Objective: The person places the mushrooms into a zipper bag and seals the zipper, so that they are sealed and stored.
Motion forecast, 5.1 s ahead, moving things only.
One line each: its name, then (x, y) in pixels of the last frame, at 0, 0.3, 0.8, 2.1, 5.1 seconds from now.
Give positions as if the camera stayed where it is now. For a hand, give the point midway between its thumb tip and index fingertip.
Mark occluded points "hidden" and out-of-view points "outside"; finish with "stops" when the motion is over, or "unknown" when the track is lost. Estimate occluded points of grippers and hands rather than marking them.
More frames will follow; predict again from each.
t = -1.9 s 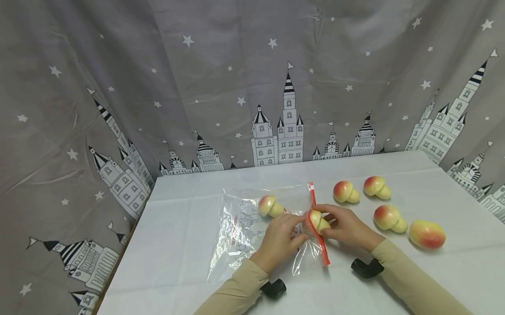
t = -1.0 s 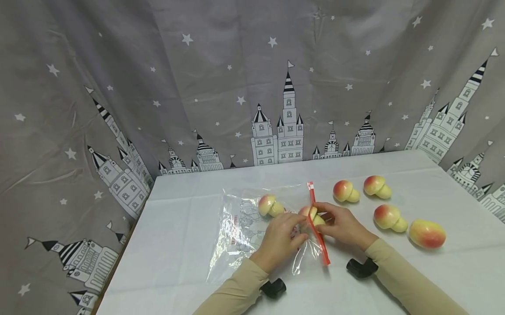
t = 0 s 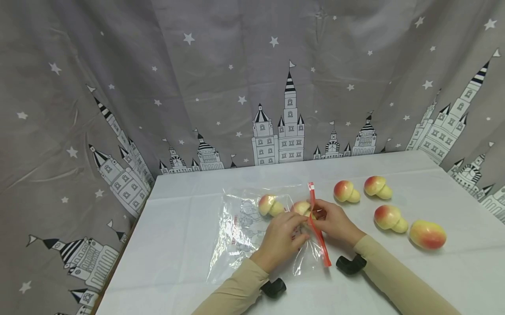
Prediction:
red and yellow toy mushroom: (303, 211) (301, 210) (298, 209) (284, 207) hidden
red and yellow toy mushroom: (270, 207) (270, 207) (270, 207) (258, 205) (244, 205)
right hand: (299, 213) (298, 212) (295, 210) (285, 207) unknown

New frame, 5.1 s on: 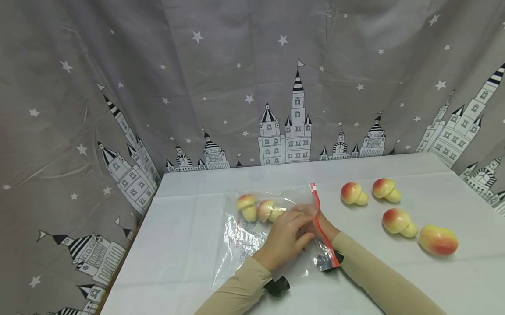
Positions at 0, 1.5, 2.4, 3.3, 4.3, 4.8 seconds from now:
yellow and red toy mango: (439, 240) (439, 240) (439, 240) (439, 239) (447, 231) (428, 213)

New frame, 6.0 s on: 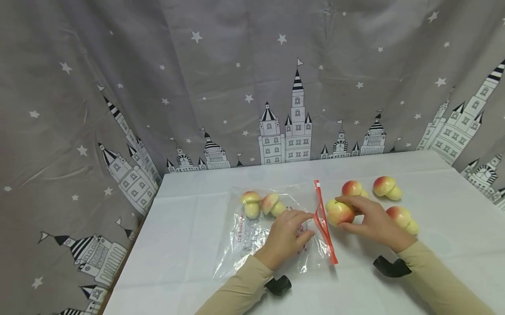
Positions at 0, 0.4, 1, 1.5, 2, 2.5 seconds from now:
yellow and red toy mango: (340, 212) (328, 217) (321, 217) (316, 215) (314, 215) (310, 213)
right hand: (327, 213) (315, 218) (309, 217) (304, 214) stops

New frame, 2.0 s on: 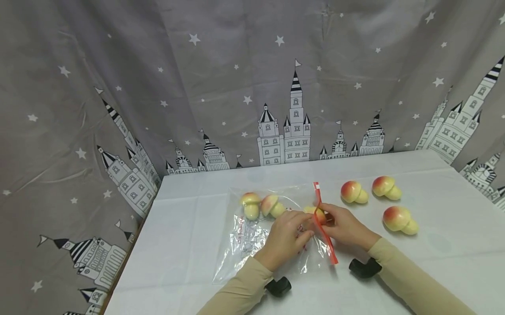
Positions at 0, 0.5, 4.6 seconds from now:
yellow and red toy mango: (313, 215) (309, 214) (279, 214)
right hand: (304, 216) (301, 214) (280, 213)

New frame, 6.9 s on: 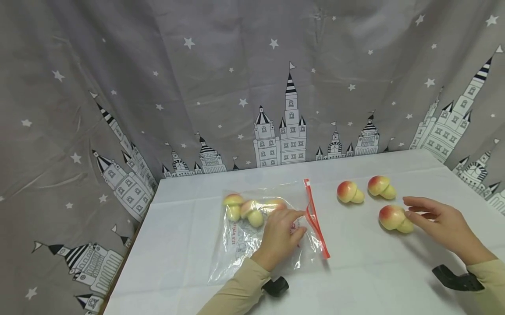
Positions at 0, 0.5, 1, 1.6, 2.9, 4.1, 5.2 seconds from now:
red and yellow toy mushroom: (395, 219) (394, 218) (394, 218) (393, 217) (360, 207) (321, 213) (305, 224)
right hand: (395, 206) (390, 213) (387, 218) (386, 217) (353, 206) (312, 212) (295, 223)

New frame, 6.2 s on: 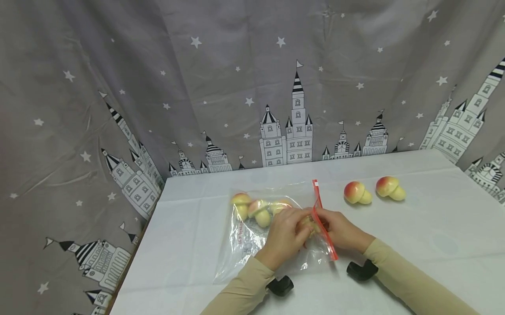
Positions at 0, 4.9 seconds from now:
red and yellow toy mushroom: (307, 227) (261, 234)

